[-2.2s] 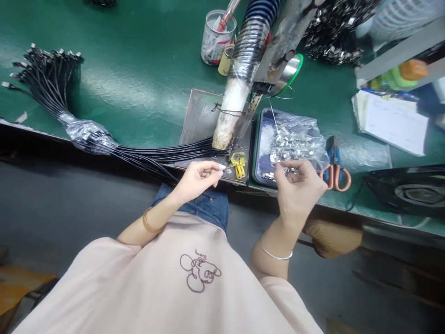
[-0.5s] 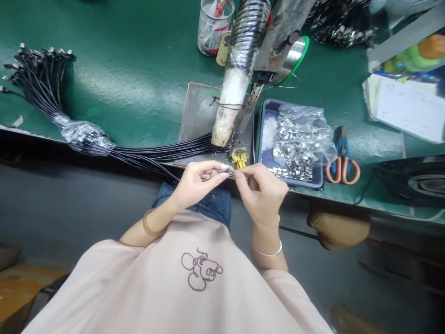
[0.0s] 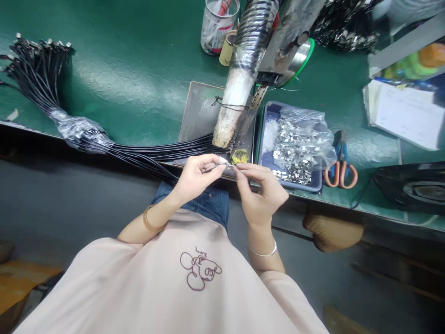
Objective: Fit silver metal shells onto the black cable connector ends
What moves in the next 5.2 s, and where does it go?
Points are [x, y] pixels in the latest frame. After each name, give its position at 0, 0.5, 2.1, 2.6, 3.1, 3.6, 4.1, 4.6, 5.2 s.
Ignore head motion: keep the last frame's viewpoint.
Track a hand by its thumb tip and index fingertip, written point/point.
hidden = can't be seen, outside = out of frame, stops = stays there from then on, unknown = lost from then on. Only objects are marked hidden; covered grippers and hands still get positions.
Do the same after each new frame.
black cable: hidden hidden hidden hidden [159, 165] [160, 174] [166, 169] stops
silver metal shell: [230, 166] [229, 161] [230, 191] hidden hidden hidden hidden hidden hidden
silver metal shell: hidden hidden hidden hidden hidden [270, 173] [228, 168] [229, 172] [227, 172]
thin solder wire: hidden hidden [302, 169] [278, 107] [279, 107] [261, 125] [239, 147] [238, 151] [236, 151]
left hand: [234, 167]/[226, 170] [234, 164]/[225, 165] [227, 193]/[221, 199] [208, 150]/[211, 150] [211, 157]/[214, 160] [231, 187]/[227, 191] [234, 174]/[224, 172] [229, 174]/[228, 176] [232, 176]/[223, 178]
right hand: [237, 171]/[237, 174] [232, 166]/[231, 171] [319, 188]/[306, 176] [270, 164]/[281, 176] [280, 164]/[278, 168] [280, 169]/[286, 177] [230, 169]/[227, 172] [232, 174]/[229, 176] [237, 172]/[231, 171]

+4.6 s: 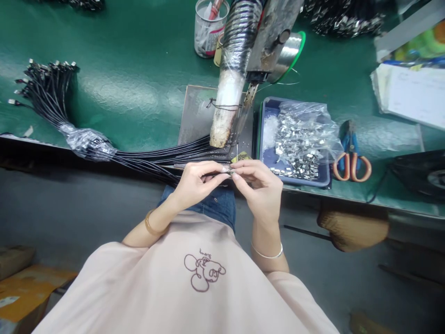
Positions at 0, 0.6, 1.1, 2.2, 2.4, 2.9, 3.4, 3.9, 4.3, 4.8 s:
silver metal shell: [230, 172] [227, 172] [230, 166] stops
thin solder wire: [237, 150] [235, 150] [247, 145] [246, 141] stops
left hand: [230, 174]/[229, 175] [231, 175]/[224, 178] [232, 168]/[225, 172] [231, 159]/[228, 164] [231, 160]/[227, 164] [231, 162]/[228, 165] [229, 163]/[225, 167] stops
right hand: [233, 173]/[230, 175] [238, 171]/[232, 171] [237, 171]/[233, 174] [231, 164]/[230, 170] stops

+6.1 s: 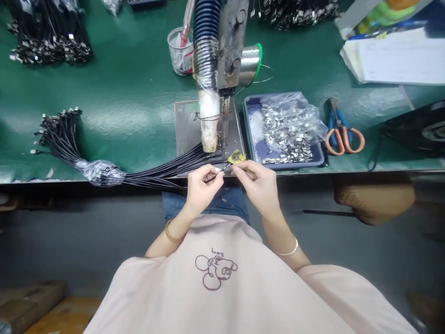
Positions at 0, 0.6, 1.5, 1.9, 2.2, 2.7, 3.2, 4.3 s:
thin solder wire: [237, 125] [236, 128] [234, 132] [237, 137] [235, 140] [236, 141] [233, 141] [232, 141]
left hand: [223, 173]/[219, 181] [222, 175]/[218, 185] [224, 177]/[220, 186] [225, 175]/[227, 175] [226, 169]/[224, 169] [227, 166]/[222, 169] [227, 163]/[223, 166] [225, 163]/[223, 165]
right hand: [233, 168]/[231, 172] [231, 168]/[230, 179] [228, 168]/[231, 179] [240, 162]/[246, 170] [239, 167]/[241, 171] [230, 168]/[226, 173] [229, 164]/[226, 169] [228, 163]/[227, 169]

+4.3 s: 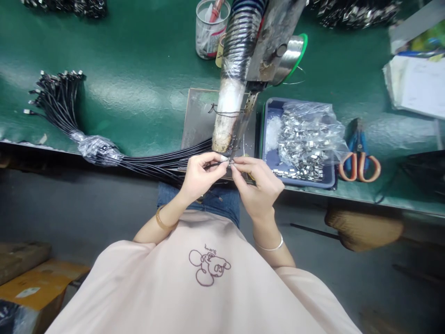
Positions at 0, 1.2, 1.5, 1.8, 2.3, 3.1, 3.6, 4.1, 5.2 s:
black cable: hidden hidden hidden hidden hidden [170, 170] [162, 178] [163, 179] [171, 178]
silver metal shell: [231, 161] [231, 163] [232, 166] [231, 167] [232, 192] hidden hidden hidden hidden
silver metal shell: hidden hidden hidden hidden hidden hidden [281, 164] [278, 158] [229, 169]
thin solder wire: [244, 143] [246, 143] [246, 144] [245, 146] [303, 165] [275, 105] [274, 105] [274, 105] [240, 148]
left hand: [231, 164]/[227, 166] [232, 163]/[229, 166] [233, 168]/[229, 169] [232, 169]/[230, 172] [232, 193]/[228, 197] [215, 150]/[217, 155] [225, 220]/[221, 224] [236, 192]/[228, 194] [232, 175]/[226, 176]
right hand: [233, 165]/[232, 171] [235, 168]/[234, 175] [235, 172]/[235, 178] [233, 170]/[231, 174] [333, 195]/[339, 185] [280, 163]/[285, 164] [279, 163]/[288, 169] [276, 159]/[281, 163] [231, 171]/[229, 173]

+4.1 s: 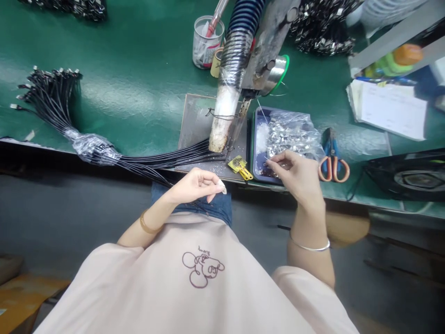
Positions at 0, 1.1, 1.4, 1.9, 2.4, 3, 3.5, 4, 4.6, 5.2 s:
silver metal shell: [267, 161] [224, 169] [225, 172] [224, 174] [225, 167] [226, 163] [226, 164] [227, 165] [225, 165] [225, 168]
thin solder wire: [263, 113] [234, 150] [238, 148] [234, 151] [241, 148] [241, 149] [241, 147] [240, 147] [236, 148] [249, 147]
left hand: [232, 190]/[223, 193] [227, 175]/[221, 176] [226, 175]/[224, 179] [229, 174]/[223, 179] [230, 168]/[224, 174] [228, 165]/[224, 167] [228, 166]/[225, 167] [226, 165]/[225, 167] [225, 168]/[225, 170] [226, 171]/[222, 176]
right hand: [266, 162]/[270, 165] [226, 172]/[224, 173] [228, 174]/[225, 177] [239, 170]/[232, 171] [230, 171]/[229, 175] [228, 168]/[228, 173] [229, 169]/[228, 174] [229, 169]/[228, 174] [228, 167]/[226, 170] [238, 175]/[237, 173]

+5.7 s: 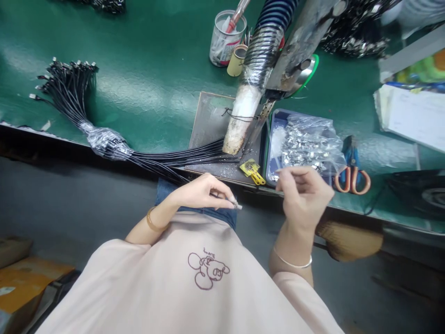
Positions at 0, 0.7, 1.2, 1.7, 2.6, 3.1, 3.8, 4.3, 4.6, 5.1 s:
black cable: hidden [175, 178] [178, 178] [178, 178] [177, 178] [176, 177] [178, 176] [179, 176] [179, 176] [167, 167]
silver metal shell: hidden [286, 162] [240, 172] [241, 174] [240, 176] [240, 173] [238, 165] [238, 167] [238, 173] hidden
thin solder wire: [274, 133] [284, 114] hidden hidden hidden hidden hidden hidden [256, 150] [290, 113]
left hand: [236, 210]/[236, 210] [237, 178]/[227, 182] [234, 179]/[227, 181] [233, 179]/[227, 183] [232, 179]/[226, 183] [237, 177]/[236, 180] [238, 166]/[234, 171] [240, 167]/[233, 173] [236, 175]/[231, 180] [219, 176]/[217, 167]
right hand: [278, 169]/[273, 175] [286, 162]/[287, 166] [243, 176]/[241, 179] [245, 177]/[242, 181] [244, 178]/[241, 182] [261, 176]/[259, 174] [242, 171]/[241, 177] [241, 175]/[240, 181] [251, 179]/[252, 184] [302, 169]/[306, 179]

